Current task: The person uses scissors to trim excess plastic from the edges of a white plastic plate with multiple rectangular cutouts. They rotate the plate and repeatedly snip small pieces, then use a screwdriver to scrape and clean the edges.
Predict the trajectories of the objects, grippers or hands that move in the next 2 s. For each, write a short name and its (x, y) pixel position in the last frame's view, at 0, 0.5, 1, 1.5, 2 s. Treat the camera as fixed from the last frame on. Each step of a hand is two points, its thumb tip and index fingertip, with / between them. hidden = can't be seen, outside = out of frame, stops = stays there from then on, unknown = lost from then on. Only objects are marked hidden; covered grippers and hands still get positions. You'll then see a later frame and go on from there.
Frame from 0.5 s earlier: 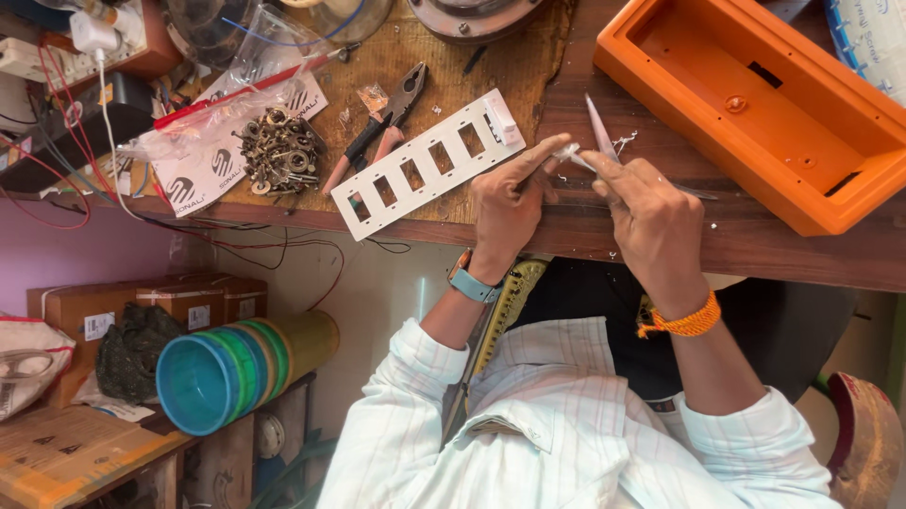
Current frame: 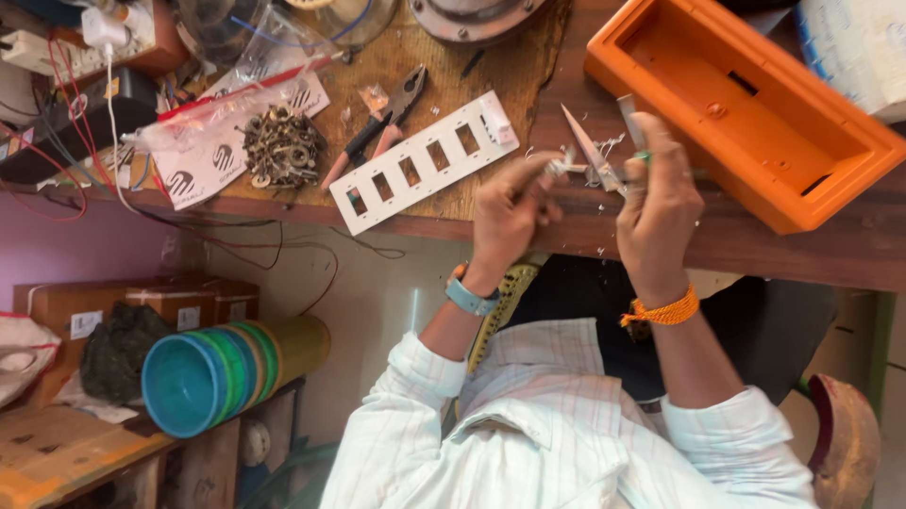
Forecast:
green-handled screwdriver: (638, 144) (617, 184) (644, 175) (656, 165) (671, 161)
small white plastic piece: (561, 165) (585, 183) (613, 151) (613, 155) hidden
left hand: (558, 176)/(561, 148) (578, 189)/(584, 171) (603, 156)/(609, 158) (603, 165)/(613, 146) (621, 139)/(631, 133)
right hand: (637, 151)/(647, 122) (586, 187)/(596, 172) (616, 167)/(633, 177) (620, 159)/(626, 168) (645, 157)/(652, 173)

